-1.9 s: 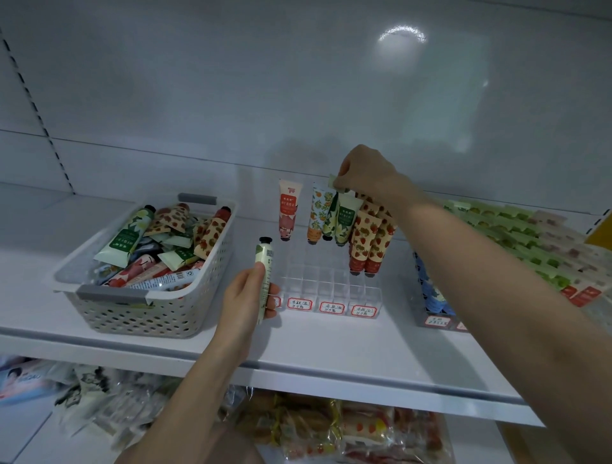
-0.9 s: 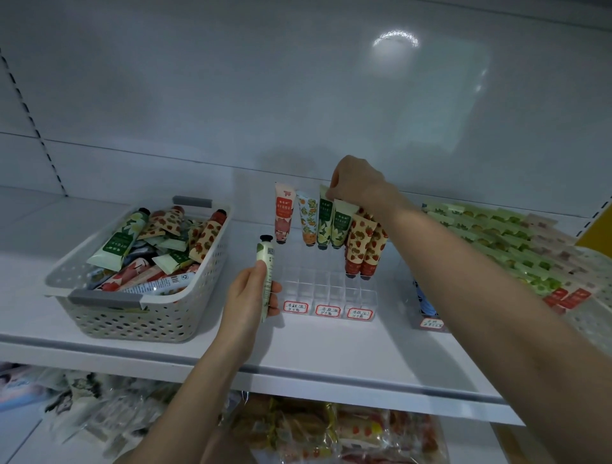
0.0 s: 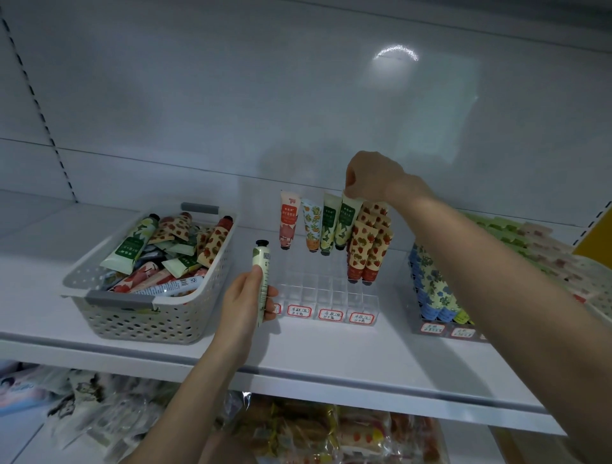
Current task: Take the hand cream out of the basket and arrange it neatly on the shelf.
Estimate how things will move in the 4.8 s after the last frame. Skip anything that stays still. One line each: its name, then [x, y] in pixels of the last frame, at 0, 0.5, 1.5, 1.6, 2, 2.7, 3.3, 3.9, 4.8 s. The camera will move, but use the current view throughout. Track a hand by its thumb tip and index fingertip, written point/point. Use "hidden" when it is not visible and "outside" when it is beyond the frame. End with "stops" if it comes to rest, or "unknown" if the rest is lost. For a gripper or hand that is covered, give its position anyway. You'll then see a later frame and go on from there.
green floral hand cream tube: [346, 220] [352, 202] [343, 226] stops
right hand: [353, 188]/[352, 188] [373, 166]/[374, 171] [352, 193]/[351, 195] [349, 196]/[350, 196] [352, 196]/[350, 196] [355, 186]/[350, 191] [317, 198]/[321, 197] [321, 196]/[326, 195] [319, 194]/[323, 192]

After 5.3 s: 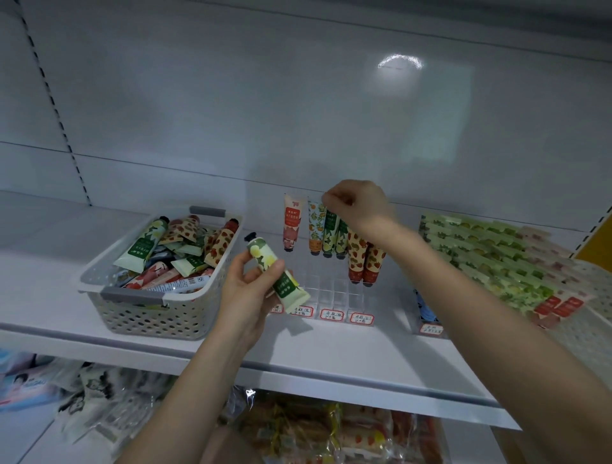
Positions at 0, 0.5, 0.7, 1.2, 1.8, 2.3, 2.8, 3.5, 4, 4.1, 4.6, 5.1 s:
green floral hand cream tube: [276, 273] [311, 240] [335, 230] [345, 239] [345, 242] [345, 240] stops
beige and red patterned hand cream tube: hidden hidden hidden hidden hidden hidden hidden hidden hidden hidden [204, 220] [218, 200]
left hand: [282, 263]/[265, 245] [296, 279]/[289, 273] [295, 317]/[295, 309] [295, 320]/[294, 313] [293, 321]/[293, 312] [292, 321]/[293, 316] [291, 296]/[292, 284] [173, 234]/[155, 233] [189, 227]/[172, 222] [191, 232]/[173, 221] [205, 227]/[184, 225] [210, 229]/[196, 226]
right hand: [324, 193]/[323, 200] [330, 227]/[332, 230] [340, 206]/[348, 220] [357, 210]/[357, 217] [354, 212]/[355, 216] [345, 206]/[349, 202] [317, 193]/[318, 195] [195, 206]/[196, 214] [195, 216]/[200, 213] [188, 218]/[200, 216] [193, 208]/[202, 212] [213, 193]/[213, 203]

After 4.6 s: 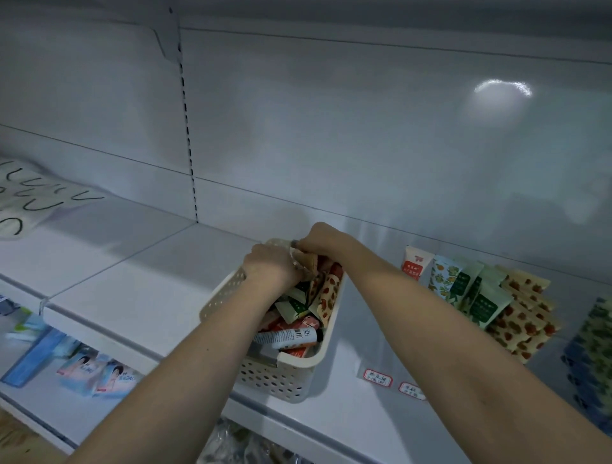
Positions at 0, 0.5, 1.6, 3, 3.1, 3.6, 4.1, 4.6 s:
green floral hand cream tube: hidden hidden [432, 364] [467, 388] [468, 389] [488, 391] [470, 372] [451, 380]
beige and red patterned hand cream tube: [308, 260] [333, 245] [600, 378] [525, 358] [525, 358] [558, 398] stops
beige and red patterned hand cream tube: hidden hidden [436, 347] [471, 386] [473, 391] [510, 398] [510, 391] [564, 364]
left hand: [307, 267]/[285, 260] [311, 268]/[295, 262] [443, 374]/[435, 360] [480, 397]/[471, 380] [483, 400]/[471, 380] [508, 412]/[497, 391] [470, 376]/[472, 368] [459, 373]/[437, 364]
right hand: [299, 245]/[309, 252] [331, 238]/[326, 247] outside [543, 336]/[547, 334] [543, 336]/[548, 335] [542, 359]/[536, 350] [538, 391]/[517, 370] [559, 352]/[568, 351]

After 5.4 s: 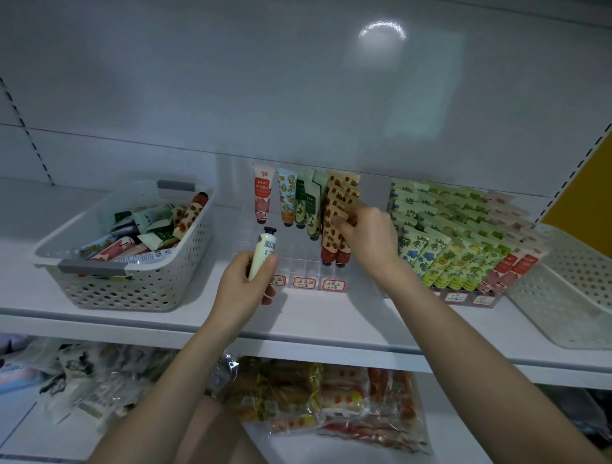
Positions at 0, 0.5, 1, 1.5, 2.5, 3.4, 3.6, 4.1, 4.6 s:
green floral hand cream tube: [262, 256] [271, 255] [275, 256] [275, 257] [275, 255] [273, 257] [275, 257] stops
left hand: [273, 253]/[271, 258] [281, 253]/[280, 257] [286, 254]/[284, 258] [285, 255]/[285, 258] [284, 253]/[284, 255] [283, 254]/[281, 257] [284, 254]/[283, 257] [285, 253]/[283, 256] [289, 256]/[287, 260]
right hand: [338, 213]/[348, 223] [337, 214]/[351, 223] [337, 208]/[343, 207] [333, 207]/[340, 206] [336, 188]/[344, 201] [348, 196]/[336, 199] [349, 193]/[333, 194] [327, 200]/[330, 202] [344, 200]/[340, 204]

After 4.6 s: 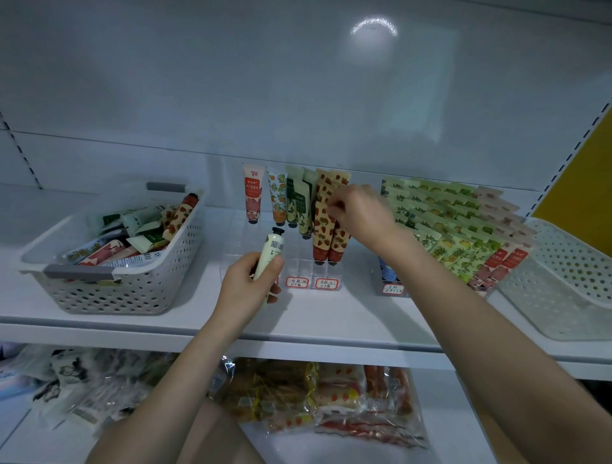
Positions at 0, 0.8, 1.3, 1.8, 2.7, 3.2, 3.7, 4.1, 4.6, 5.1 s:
green floral hand cream tube: [269, 256] [269, 266] [272, 267] [271, 263] [267, 256] [280, 259] [291, 198] [290, 201] [289, 206] [290, 207]
beige and red patterned hand cream tube: [338, 241] [338, 241] [339, 241] [340, 241] [339, 229] stops
left hand: [279, 256]/[278, 260] [280, 259]/[273, 255] [283, 261]/[275, 255] [282, 260]/[273, 249] [241, 248]/[240, 241] [249, 248]/[253, 239] [245, 284]/[247, 274] stops
right hand: [334, 199]/[331, 202] [322, 203]/[320, 204] [338, 203]/[335, 205] [335, 204]/[333, 203] [304, 255]/[301, 245] [278, 258]/[278, 249] [298, 173]/[300, 176] [298, 173]/[302, 172] [303, 171]/[305, 180] [289, 169]/[299, 175]

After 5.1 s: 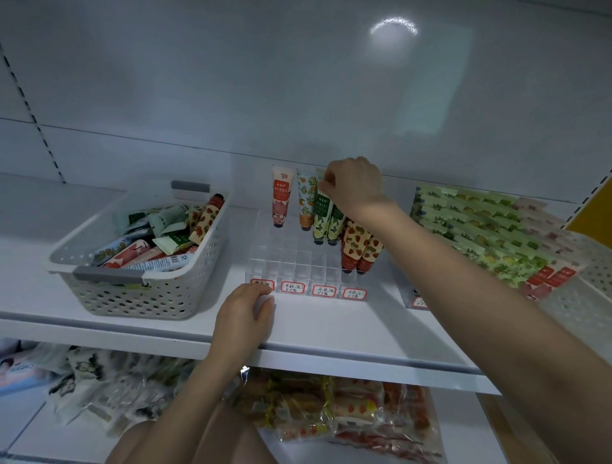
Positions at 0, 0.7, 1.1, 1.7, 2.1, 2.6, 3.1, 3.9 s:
beige and red patterned hand cream tube: [207, 219] [207, 219] [203, 224] [197, 219] [195, 176] [291, 197] [412, 252] [377, 255]
pair of green hand cream tubes: hidden hidden hidden hidden [142, 176] [212, 209] [263, 270] [270, 273]
left hand: [270, 294]/[269, 280] [200, 223]/[202, 218] [183, 204]/[168, 214] [165, 219]/[167, 217] [149, 197]/[144, 207] [219, 231]/[214, 216] [272, 278]/[269, 260] [259, 268]/[272, 260]
right hand: [322, 173]/[330, 180] [247, 160]/[251, 175] [214, 194]/[210, 199] [195, 192]/[206, 192] [205, 159]/[215, 166] [281, 207]/[274, 206] [393, 255]/[406, 255] [371, 257]/[381, 260]

